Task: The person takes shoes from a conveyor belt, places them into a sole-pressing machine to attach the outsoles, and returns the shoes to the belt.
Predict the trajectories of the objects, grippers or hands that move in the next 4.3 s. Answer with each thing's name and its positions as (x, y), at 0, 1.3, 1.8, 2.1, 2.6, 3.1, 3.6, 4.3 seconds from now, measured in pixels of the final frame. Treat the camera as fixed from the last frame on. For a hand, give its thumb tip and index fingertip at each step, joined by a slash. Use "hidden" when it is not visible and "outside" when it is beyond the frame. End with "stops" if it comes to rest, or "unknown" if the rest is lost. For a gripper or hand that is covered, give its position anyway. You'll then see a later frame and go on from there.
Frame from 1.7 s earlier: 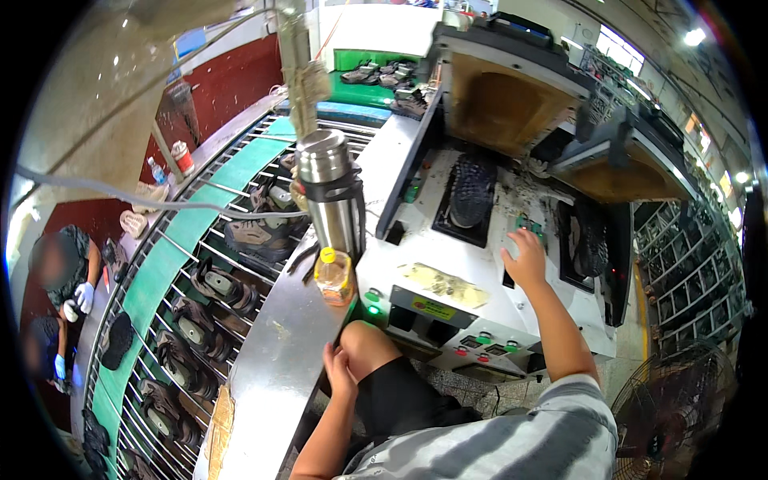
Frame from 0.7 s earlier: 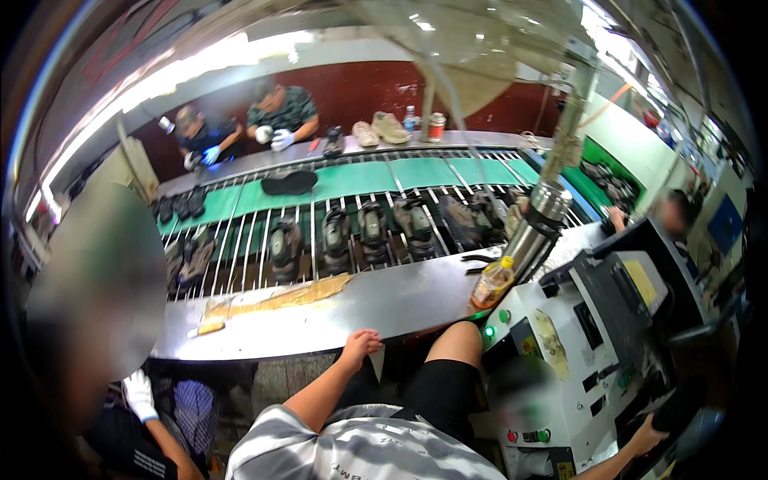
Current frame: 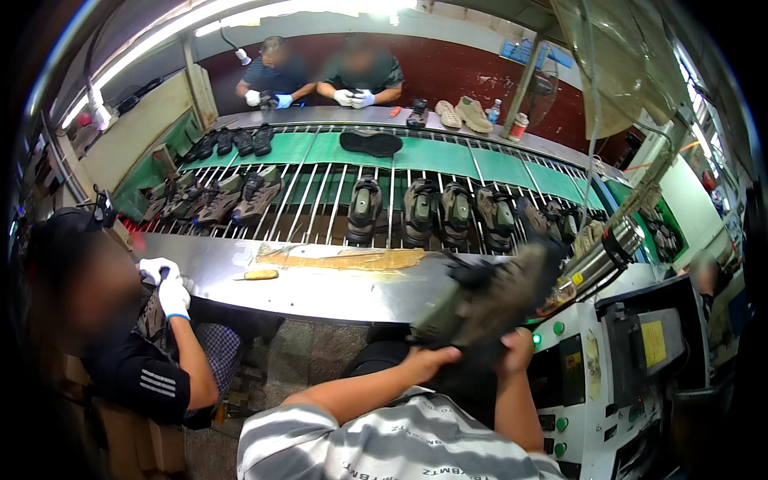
brown and black hiking shoe: (490, 306) (333, 195) stops
brown and black hiking shoe: (371, 144) (371, 144) (376, 138) (373, 146) (372, 150) (418, 150) (429, 290) (485, 373)
left hand: (456, 351)/(461, 333) (335, 220)/(314, 208) (400, 135)/(380, 142) (383, 132)/(360, 150) (379, 142)/(370, 150) (396, 148)/(407, 153) (443, 314)/(453, 288) (475, 316)/(478, 302)
right hand: (506, 341)/(493, 311) (489, 296)/(488, 297) (489, 295)/(489, 294) (486, 296)/(486, 295) (485, 299)/(485, 298) (485, 291)/(486, 292) (468, 267)/(449, 253) (502, 369)/(467, 357)

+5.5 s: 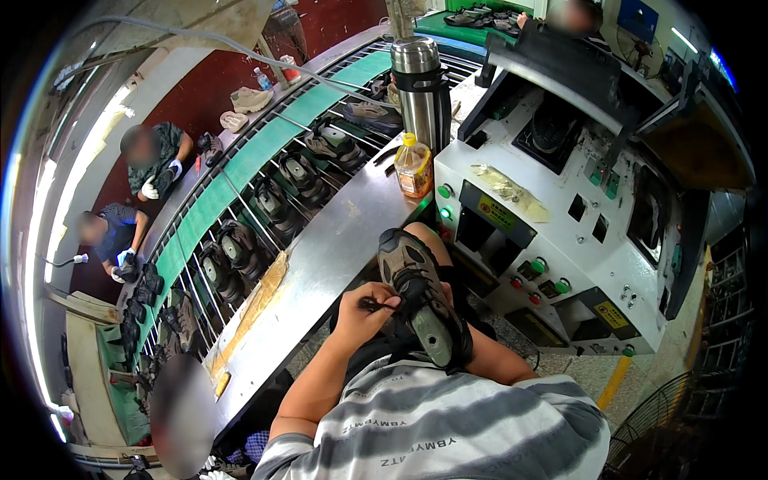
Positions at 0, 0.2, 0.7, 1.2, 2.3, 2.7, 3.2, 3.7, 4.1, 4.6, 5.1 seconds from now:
brown and black hiking shoe: (552, 125) (552, 125) (552, 125) (552, 125) (552, 125) (552, 125) (564, 131) (580, 135) (479, 181) (250, 333) (235, 324)
brown and black hiking shoe: (422, 300) (416, 304) (514, 290) (685, 207) (663, 212) stops
left hand: (392, 303)/(384, 303) (392, 294)/(380, 301) (423, 275)/(418, 284) (445, 277)/(436, 294) (556, 300)/(555, 302) (411, 255)/(412, 258) (317, 307)/(318, 312) (315, 298)/(317, 303) (384, 295)/(377, 270) (263, 346)/(241, 355) (240, 332)/(221, 335)
right hand: (444, 281)/(399, 289) (442, 285)/(392, 291) (547, 299)/(515, 274) (689, 196)/(707, 193) (633, 359)/(622, 362) (509, 284)/(514, 281) (553, 111)/(581, 109) (568, 156)/(597, 154) (494, 219)/(477, 209) (322, 329)/(305, 317) (380, 280)/(377, 273)

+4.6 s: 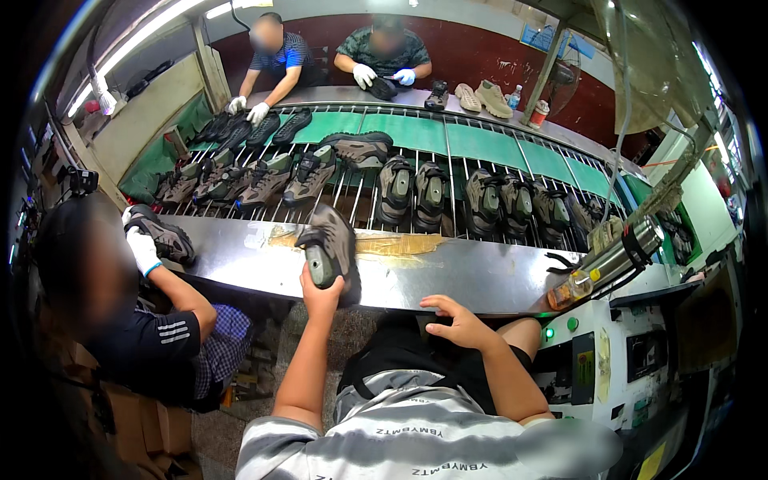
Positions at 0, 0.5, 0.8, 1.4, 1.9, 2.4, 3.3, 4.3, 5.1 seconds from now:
brown and black hiking shoe: (330, 252) (322, 222) (338, 208) (352, 191) (355, 183) (355, 178) (390, 185) stops
brown and black hiking shoe: (356, 149) (356, 149) (356, 149) (357, 149) (375, 131) (345, 184) (620, 371) (657, 346) hidden
left hand: (339, 278)/(309, 262) (326, 243)/(306, 227) (331, 227)/(318, 206) (354, 172)/(343, 184) (351, 110)/(352, 119) (275, 194)/(283, 194) (474, 311)/(462, 313) (538, 333)/(537, 326) (453, 303)/(460, 300)
right hand: (429, 329)/(422, 306) (470, 330)/(472, 323) (406, 299)/(412, 284) (328, 240)/(357, 209) (337, 231)/(361, 197) (350, 210)/(361, 191) (621, 395)/(627, 375) (635, 385)/(650, 383) (652, 461)/(651, 479)

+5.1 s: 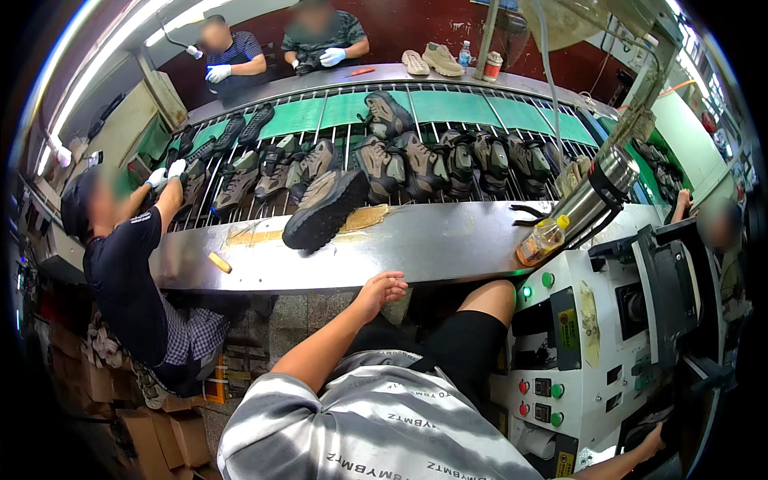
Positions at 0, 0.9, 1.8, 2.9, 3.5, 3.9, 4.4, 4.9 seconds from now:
brown and black hiking shoe: (654, 430) (389, 260) (237, 252) (250, 241) stops
brown and black hiking shoe: (326, 209) (326, 209) (326, 209) (313, 223) (451, 313) (516, 392) (525, 419) (527, 423)
left hand: (392, 280)/(403, 275) (318, 286)/(349, 259) (236, 273)/(238, 271) (273, 294)/(262, 283) (382, 340)/(412, 295) (472, 393)/(501, 349) (492, 417)/(509, 418) (518, 433)/(524, 413)
right hand: (664, 424)/(666, 444) (398, 312)/(407, 278) (365, 296)/(365, 284) (288, 233)/(289, 208) (520, 316)/(493, 291) (538, 427)/(526, 383) (536, 451)/(533, 410) (510, 455)/(531, 421)

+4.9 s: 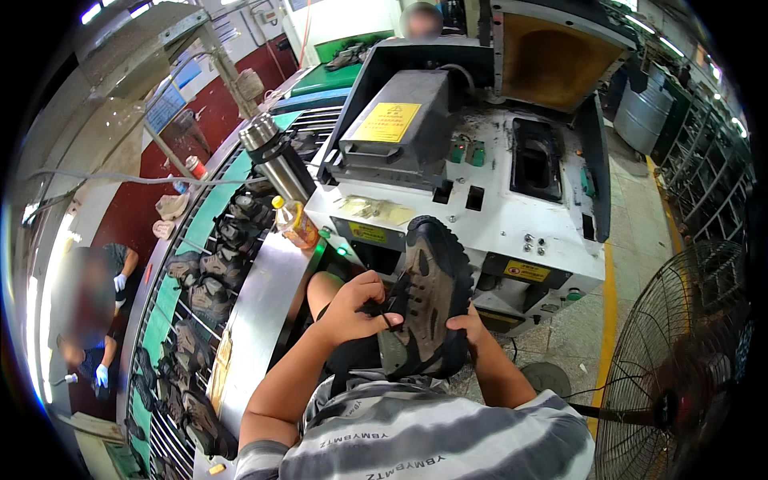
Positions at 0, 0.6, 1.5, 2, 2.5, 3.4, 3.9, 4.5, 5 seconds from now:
brown and black hiking shoe: hidden hidden (403, 129) (403, 129) (403, 129) (424, 138) (432, 144) (220, 403) (231, 413)
brown and black hiking shoe: (428, 298) (435, 298) (555, 135) (545, 149) (546, 148) hidden hidden hidden hidden
left hand: (395, 317)/(373, 305) (391, 289)/(387, 280) (280, 329)/(278, 335) (291, 316)/(293, 322) (462, 288)/(466, 286) (262, 395)/(266, 393) (297, 327)/(297, 318) (223, 420)/(217, 426) (238, 437)/(227, 442)
right hand: (448, 326)/(431, 292) (451, 323)/(455, 271) (544, 124)/(565, 104) (533, 153)/(554, 140) (581, 295)/(577, 306) (407, 118)/(441, 107) (430, 176)/(444, 154) (244, 368)/(228, 375) (200, 240)/(202, 227)

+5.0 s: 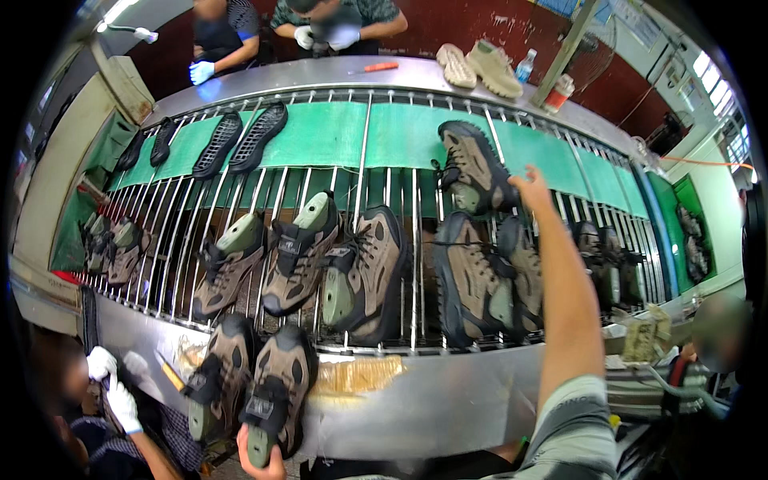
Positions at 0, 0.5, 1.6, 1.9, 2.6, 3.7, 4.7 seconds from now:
brown and black hiking shoe: (278, 394) (282, 436) (262, 403) (269, 403) stops
brown and black hiking shoe: (475, 167) (446, 159) outside outside (652, 448) hidden hidden
left hand: (266, 448)/(242, 429) (102, 410)/(109, 392) (270, 452)/(231, 443) (410, 452)/(415, 443) (428, 436)/(431, 431) (439, 407)/(439, 403) (435, 405)/(433, 402)
right hand: (503, 180)/(517, 166) (479, 153)/(479, 165) (568, 466)/(561, 443) outside (662, 433)/(665, 439) outside outside

